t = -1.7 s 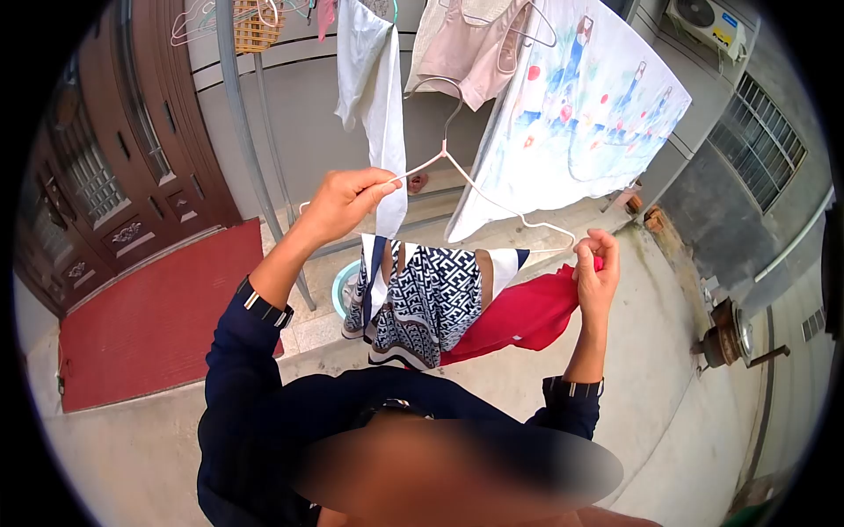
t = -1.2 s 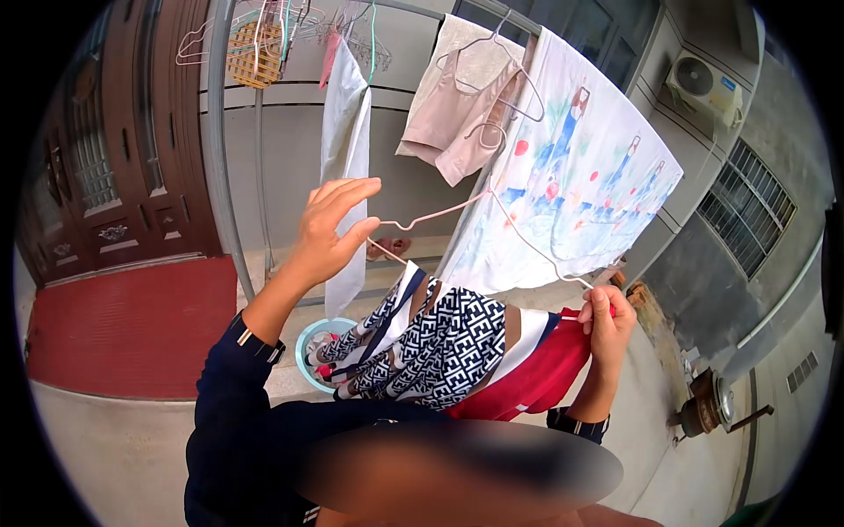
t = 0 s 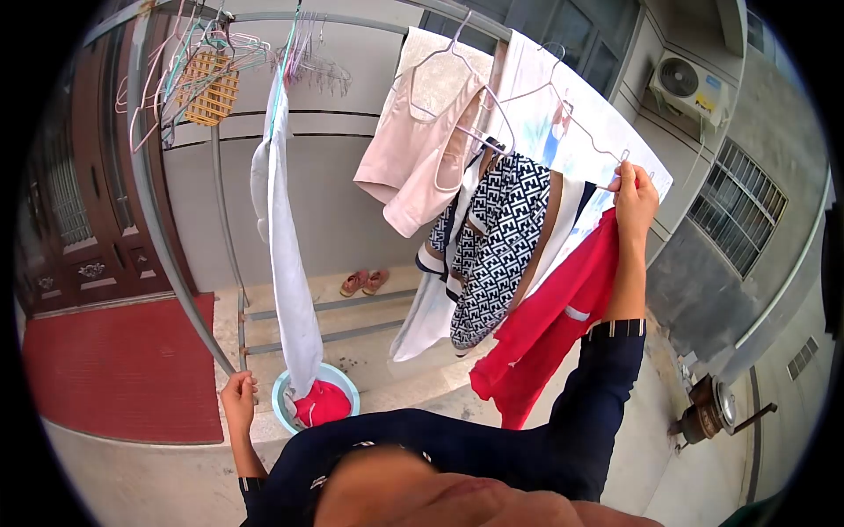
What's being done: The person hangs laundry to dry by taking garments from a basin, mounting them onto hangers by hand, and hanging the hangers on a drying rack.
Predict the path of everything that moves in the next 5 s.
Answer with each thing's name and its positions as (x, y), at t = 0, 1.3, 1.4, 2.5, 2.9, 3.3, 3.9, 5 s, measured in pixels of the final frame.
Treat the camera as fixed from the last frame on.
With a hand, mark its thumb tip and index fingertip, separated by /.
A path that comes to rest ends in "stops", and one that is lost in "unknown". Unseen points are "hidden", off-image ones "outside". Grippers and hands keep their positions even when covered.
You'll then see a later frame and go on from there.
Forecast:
pale pink wire hanger: (549, 105) (475, 82) (475, 82) (475, 82) (475, 82) (475, 82) hidden hidden
navy and white patterned scarf: (501, 237) (424, 254) stops
red shorts with rose print: (554, 323) (444, 366) (412, 372) (356, 381) (370, 378) (381, 382) (400, 364) (371, 434)
lilac wire hanger with dark hook: hidden hidden hidden hidden (176, 80) (152, 130) (257, 446) (281, 435)
left hand: (247, 379)/(250, 375) (398, 403)/(401, 374) (406, 401)/(407, 365) (201, 68)/(202, 40) (195, 38)/(199, 30) (165, 36)/(160, 38) (240, 447)/(239, 432) (272, 427)/(281, 426)
right hand: (625, 162)/(616, 171) (488, 248)/(458, 251) (457, 271)/(423, 274) (371, 376)/(366, 369) (382, 375)/(378, 367) (396, 374)/(392, 365) (417, 336)/(402, 332) (357, 411)/(350, 399)

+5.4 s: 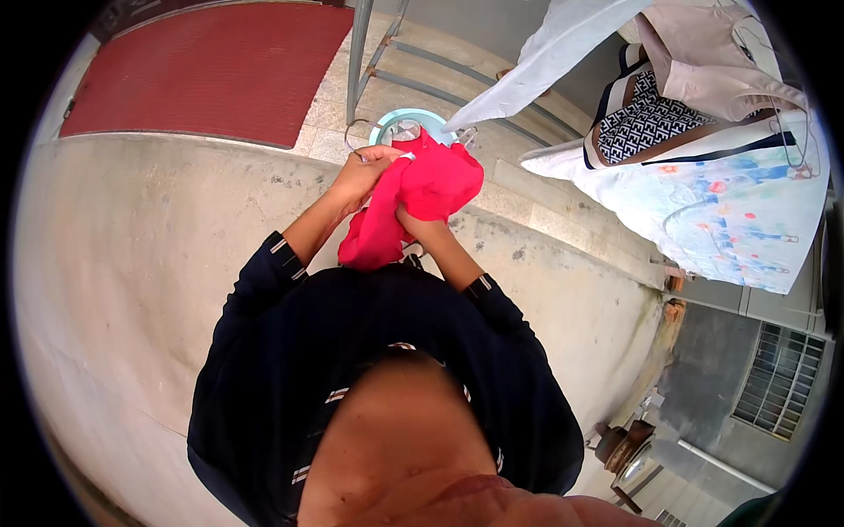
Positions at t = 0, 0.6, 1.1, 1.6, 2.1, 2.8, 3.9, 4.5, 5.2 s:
red shorts with rose print: (415, 195) (370, 211) (385, 190) (367, 206) (398, 226) (379, 242) (463, 248) (489, 255) (451, 233)
lilac wire hanger with dark hook: (389, 152) (359, 174) (362, 160) (382, 158) (370, 190) (385, 202) (536, 222) (574, 236) (558, 197)
left hand: (397, 159)/(407, 157) (365, 169)/(375, 166) (362, 147)/(370, 145) (388, 151)/(399, 154) (371, 182)/(383, 186) (372, 213)/(373, 210) (426, 179)/(416, 178) (439, 176)/(446, 180) (447, 189)/(440, 188)
right hand: (386, 186)/(392, 170) (393, 227)/(392, 213) (386, 227)/(392, 227) (423, 193)/(433, 182) (489, 174)/(487, 175) (470, 226)/(478, 226) (574, 282)/(581, 286) (597, 297)/(601, 303) (519, 244)/(528, 236)

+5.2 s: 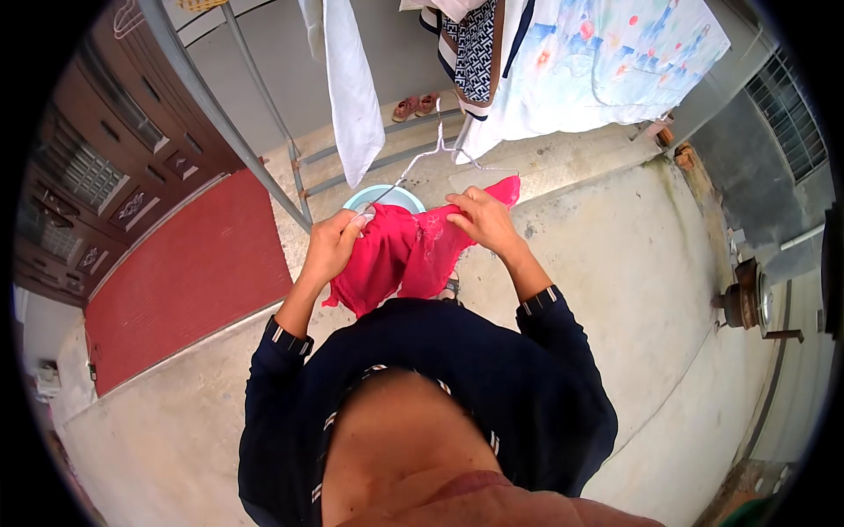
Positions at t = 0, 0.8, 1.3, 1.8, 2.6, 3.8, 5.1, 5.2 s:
red shorts with rose print: (411, 250) (409, 212) (451, 54) outside outside stops
lilac wire hanger with dark hook: (433, 158) (409, 108) outside hidden hidden hidden hidden hidden
white cloth: (350, 86) (350, 86) (350, 86) (350, 86) (302, 10) (213, 66) (282, 45) (276, 50)
left hand: (362, 222)/(361, 225) (400, 204)/(388, 183) (369, 222)/(369, 214) (341, 247)/(341, 244) (262, 240)/(264, 237) (118, 58)/(112, 41) unknown
right hand: (457, 214)/(457, 203) (388, 152)/(393, 140) outside unknown

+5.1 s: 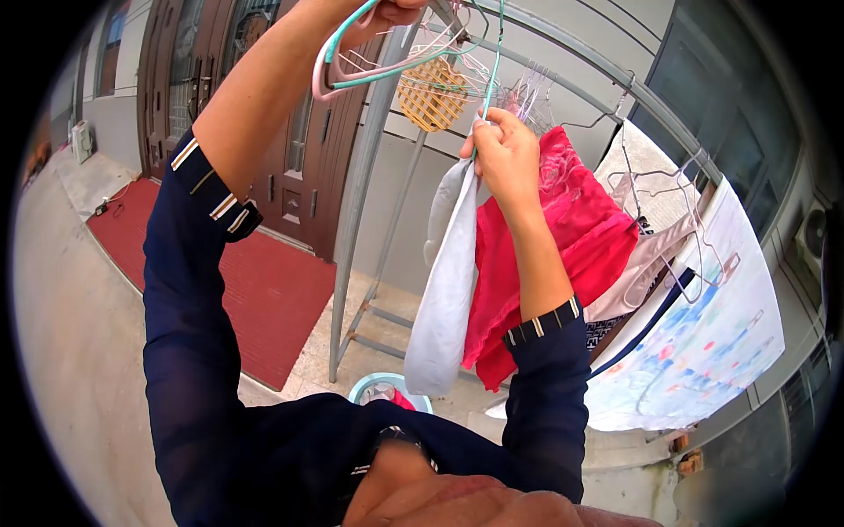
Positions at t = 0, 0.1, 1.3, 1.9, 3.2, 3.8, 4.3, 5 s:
white cloth: (446, 270) (437, 269) (427, 257) (299, 215) (377, 230) stops
teal wire hanger: (492, 82) (484, 78) (480, 81) (359, 69) hidden (381, 106) stops
bunch of pink and teal hangers: (382, 46) (341, 71) (172, 212) (182, 231) (357, 424) (429, 274) (477, 65) (453, 82)
left hand: outside outside (155, 216)/(170, 197) (166, 247)/(179, 233) (328, 431)/(325, 434) (437, 258)/(444, 256) (496, 19)/(492, 34) (423, 27)/(421, 40)
right hand: (478, 123)/(473, 116) (467, 118)/(462, 112) (475, 110)/(466, 118) (345, 89)/(341, 102) (394, 400)/(392, 398) (462, 470)/(461, 469) unknown

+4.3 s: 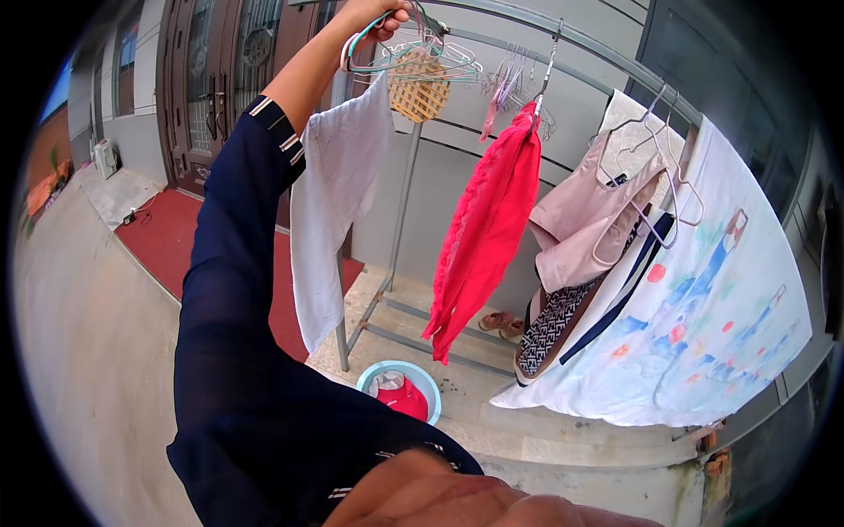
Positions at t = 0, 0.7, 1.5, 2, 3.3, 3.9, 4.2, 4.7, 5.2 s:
bunch of pink and teal hangers: (389, 46) (383, 66) hidden hidden hidden hidden hidden hidden hidden
pale pink wire hanger: hidden (331, 59) (218, 250) (253, 428) (309, 468) (245, 414) (189, 386) (166, 344) (226, 384)
red shorts with white waistband: (404, 399) (404, 399) (404, 399) (404, 399) (391, 397) (290, 455) (265, 430) (261, 426) (233, 447)
left hand: (400, 4)/(398, 18) (348, 27)/(350, 38) (188, 251)/(190, 217) (252, 418)/(255, 419) (312, 475)/(312, 478) (251, 428)/(255, 430) (202, 388)/(204, 396) (170, 359)/(172, 359) (223, 393)/(221, 400)

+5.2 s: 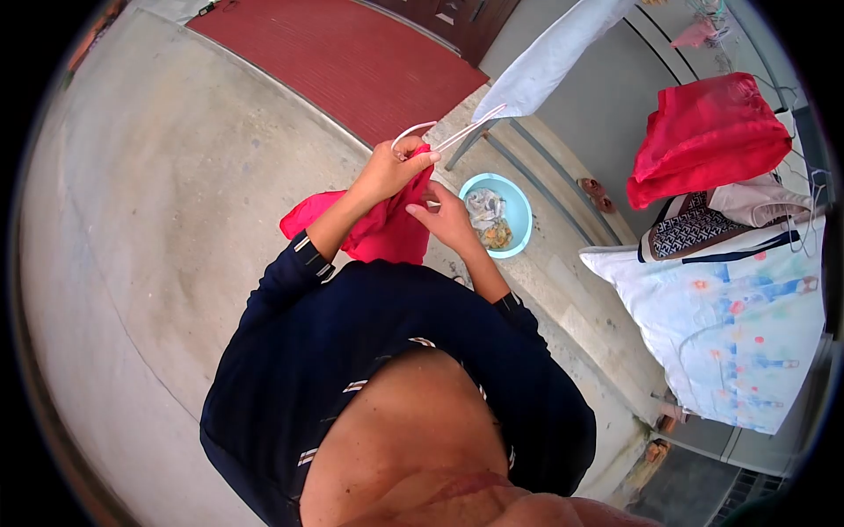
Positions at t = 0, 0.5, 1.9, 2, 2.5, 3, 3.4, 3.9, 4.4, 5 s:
pale pink wire hanger: (442, 145) (335, 181) (361, 185) (379, 182) (417, 172) (410, 188) (472, 208) (542, 281) (530, 252) (454, 180)
red shorts with white waistband: (380, 224) (400, 214) (547, 187) (548, 191) (466, 206) (428, 211) (479, 236) (524, 295) (509, 287) (451, 233)
left hand: (433, 155)/(422, 163) (364, 178)/(364, 167) (356, 143)/(360, 156) (362, 144)/(369, 158) (409, 138)/(420, 154) (400, 164)/(408, 178) (463, 186)/(467, 200) (542, 267)/(538, 278) (533, 229)/(528, 240) (448, 160)/(448, 171)
right hand: (421, 200)/(423, 191) (436, 184)/(431, 185) (610, 224)/(603, 192) (613, 221)/(606, 189) (438, 182)/(437, 167) (464, 224)/(464, 209) (511, 229)/(510, 217) (513, 224)/(517, 209) (523, 283)/(530, 270) (489, 210)/(492, 209)

